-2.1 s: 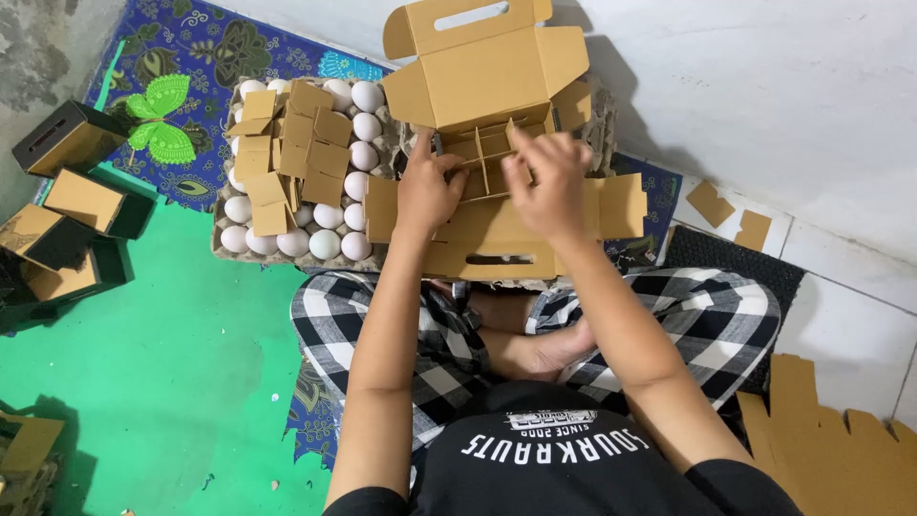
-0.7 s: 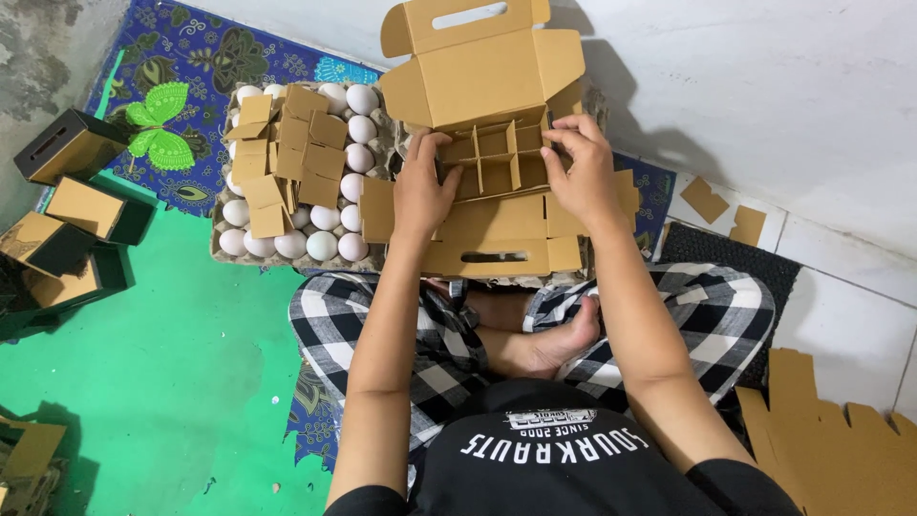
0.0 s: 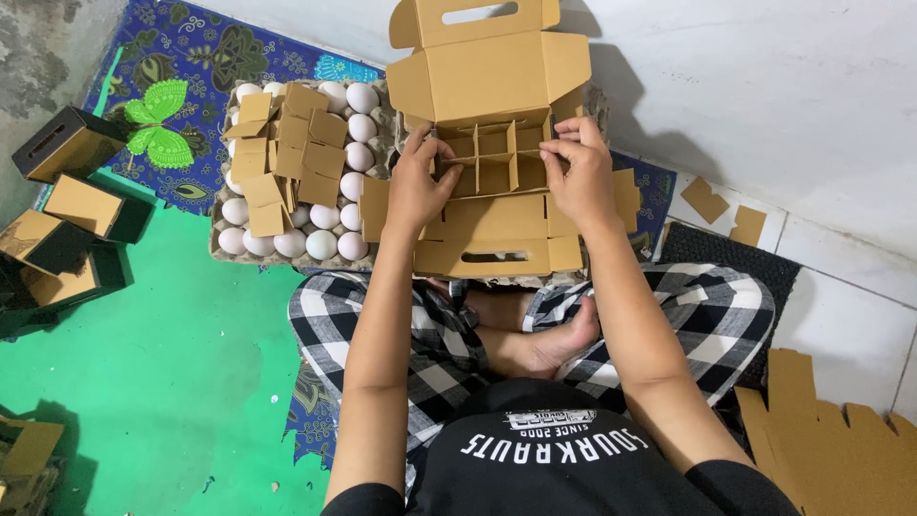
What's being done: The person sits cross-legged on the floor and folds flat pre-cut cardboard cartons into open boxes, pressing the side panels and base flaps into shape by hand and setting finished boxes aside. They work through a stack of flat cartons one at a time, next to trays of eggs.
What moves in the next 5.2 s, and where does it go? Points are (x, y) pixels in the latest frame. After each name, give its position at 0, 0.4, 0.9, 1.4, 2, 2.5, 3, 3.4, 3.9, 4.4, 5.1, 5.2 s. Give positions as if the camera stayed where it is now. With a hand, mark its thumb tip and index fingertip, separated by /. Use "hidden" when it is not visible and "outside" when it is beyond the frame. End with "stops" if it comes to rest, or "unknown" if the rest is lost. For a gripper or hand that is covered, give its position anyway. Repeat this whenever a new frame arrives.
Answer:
cardboard egg box with hen print: (490, 120) (490, 120) (490, 119) (488, 122) (490, 135) (496, 164) (498, 170) (497, 169) (498, 163) (507, 159) stops
cardboard divider grid: (494, 156) (495, 156) (498, 186) stops
left hand: (458, 167)/(451, 160) (461, 166)/(444, 158) (458, 152)/(419, 144) (386, 66)/(385, 73) (408, 140)/(403, 136) (437, 180)/(433, 171) (443, 187)/(434, 173) (438, 187)/(431, 171) (445, 178)/(434, 160) (461, 168)/(446, 156) (457, 158)/(443, 145) (459, 161)/(445, 146)
right hand: (544, 153)/(542, 148) (544, 151)/(542, 144) (548, 138)/(555, 123) (581, 50)/(582, 43) (566, 123)/(568, 108) (558, 160)/(566, 157) (557, 170)/(565, 178) (552, 166)/(561, 175) (550, 176)/(554, 165) (554, 168)/(562, 156) (544, 160)/(559, 156) (545, 158)/(559, 153)

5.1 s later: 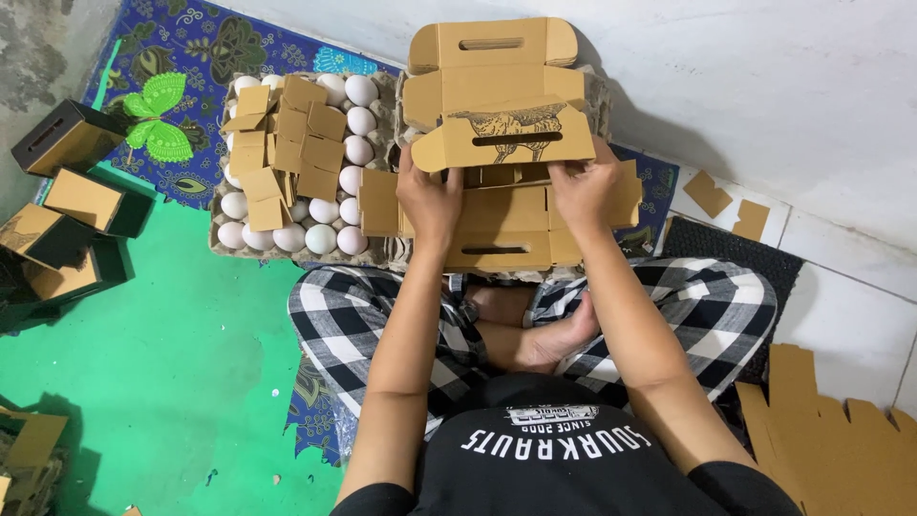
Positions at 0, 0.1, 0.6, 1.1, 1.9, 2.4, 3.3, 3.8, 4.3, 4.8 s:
cardboard egg box with hen print: (506, 151) (505, 150) (505, 148) (503, 147) (508, 142) (506, 145) (503, 160) (503, 158) (507, 169) (503, 156)
left hand: (455, 152)/(441, 139) (458, 155)/(443, 140) (457, 154)/(434, 136) (456, 156)/(446, 103) (462, 139)/(442, 102) (471, 157)/(431, 99) (451, 227)/(464, 159) (476, 226)/(462, 163) (478, 211)/(461, 142) (480, 193)/(460, 145)
right hand: (543, 155)/(559, 150) (545, 152)/(558, 148) (546, 149)/(559, 144) (543, 143)/(562, 141) (548, 144)/(566, 140) (546, 166)/(623, 81) (537, 210)/(544, 148) (544, 191)/(548, 150) (555, 160)/(552, 138) (573, 129)/(571, 113)

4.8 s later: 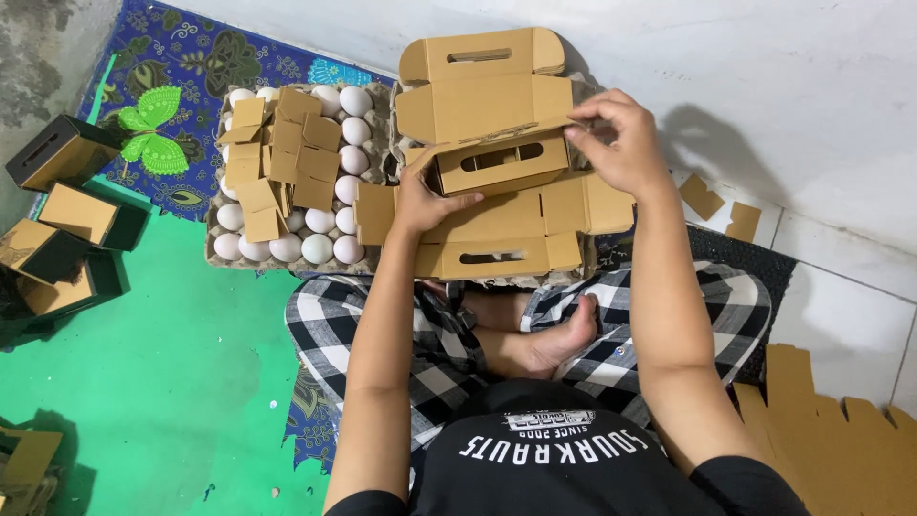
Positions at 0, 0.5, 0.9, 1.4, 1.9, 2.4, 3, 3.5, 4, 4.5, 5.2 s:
cardboard egg box with hen print: (502, 161) (502, 157) (505, 159) (494, 164) (494, 170) (499, 158) (483, 161) (485, 161) (484, 166) stops
left hand: (479, 197)/(459, 150) (480, 198)/(454, 155) (484, 197)/(466, 151) (474, 199)/(456, 146) (478, 201)/(459, 163) (478, 198)/(460, 150) (455, 179)/(416, 104) (449, 186)/(417, 117) (447, 183)/(419, 120) (445, 185)/(424, 134) (445, 179)/(427, 144)
right hand: (570, 133)/(568, 117) (568, 139)/(574, 121) (538, 143)/(569, 67) (447, 148)/(433, 162) (448, 153)/(441, 171) (534, 164)/(522, 65) (522, 168)/(538, 95) (530, 171)/(540, 103) (534, 167)/(540, 108) (532, 170)/(538, 121) (529, 170)/(533, 113)

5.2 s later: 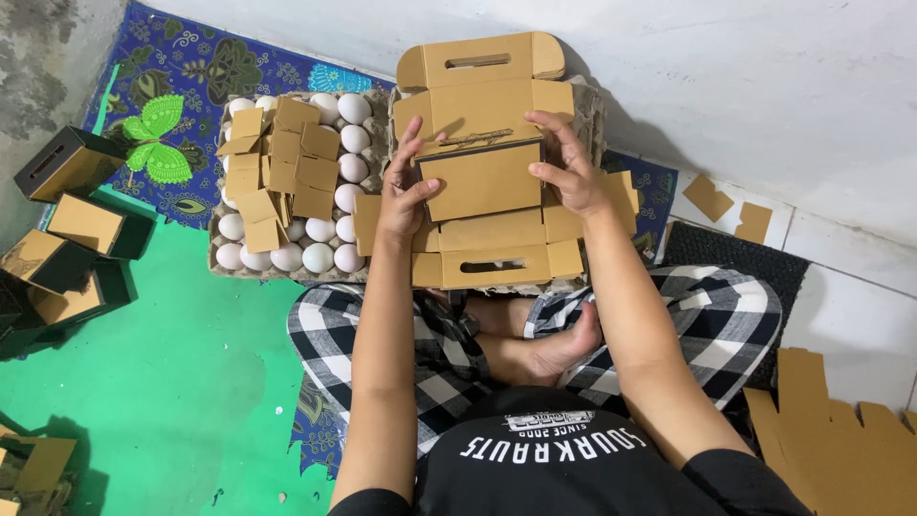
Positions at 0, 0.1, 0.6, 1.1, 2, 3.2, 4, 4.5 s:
left hand: (442, 183)/(423, 148) (442, 184)/(424, 155) (450, 197)/(417, 137) (476, 173)/(424, 122) (422, 143)/(429, 144) (470, 192)/(435, 136) (461, 211)/(404, 127) (443, 203)/(421, 123)
right hand: (525, 172)/(528, 116) (524, 172)/(525, 134) (525, 188)/(537, 109) (486, 172)/(522, 123) (512, 134)/(516, 141) (506, 184)/(521, 135) (518, 202)/(546, 105) (535, 199)/(542, 114)

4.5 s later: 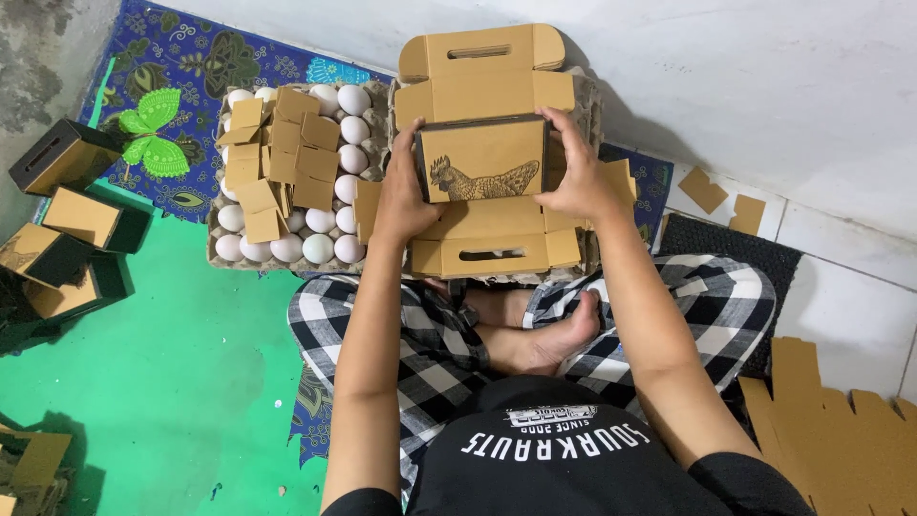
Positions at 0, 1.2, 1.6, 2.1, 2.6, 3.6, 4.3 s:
cardboard egg box with hen print: (483, 159) (496, 131) (505, 130) (522, 145) (498, 148) (485, 152) (487, 153)
left hand: (441, 198)/(419, 117) (432, 175)/(460, 173) (430, 159)/(487, 171) (478, 187)/(456, 153) (473, 200)/(425, 110) (446, 156)/(418, 118) (477, 191)/(418, 122)
right hand: (534, 195)/(541, 109) (559, 148)/(555, 91) (581, 117)/(570, 81) (610, 111)/(581, 101) (513, 149)/(557, 115) (541, 143)/(543, 131) (541, 144)/(542, 134)

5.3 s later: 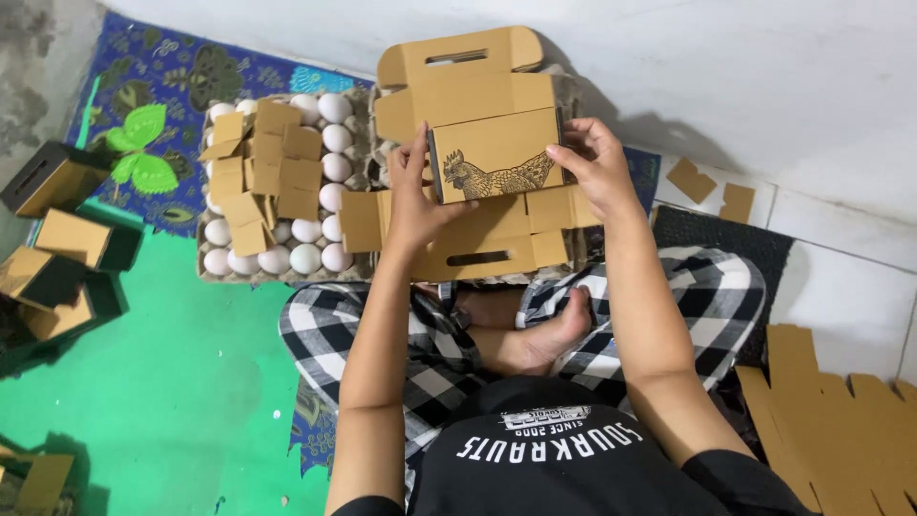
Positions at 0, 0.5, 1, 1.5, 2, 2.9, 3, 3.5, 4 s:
cardboard egg box with hen print: (496, 155) (643, 117) (683, 133) (653, 153) (683, 172) stops
flat pre-cut cardboard carton: (473, 215) (473, 215) (473, 215) (473, 215) (473, 215) (482, 144) stops
left hand: (477, 205)/(425, 124) (592, 134)/(595, 104) (675, 145)/(665, 111) (647, 161)/(642, 136) (696, 121)/(717, 104) (477, 265)/(481, 178) (475, 263)/(482, 180) (472, 261)/(479, 184) (465, 258)/(480, 192)
right hand: (543, 148)/(560, 130) (732, 115)/(737, 101) (753, 127)/(760, 129) (715, 150)/(720, 141) (693, 118)/(673, 80) (520, 266)/(497, 193) (522, 262)/(494, 193) stops

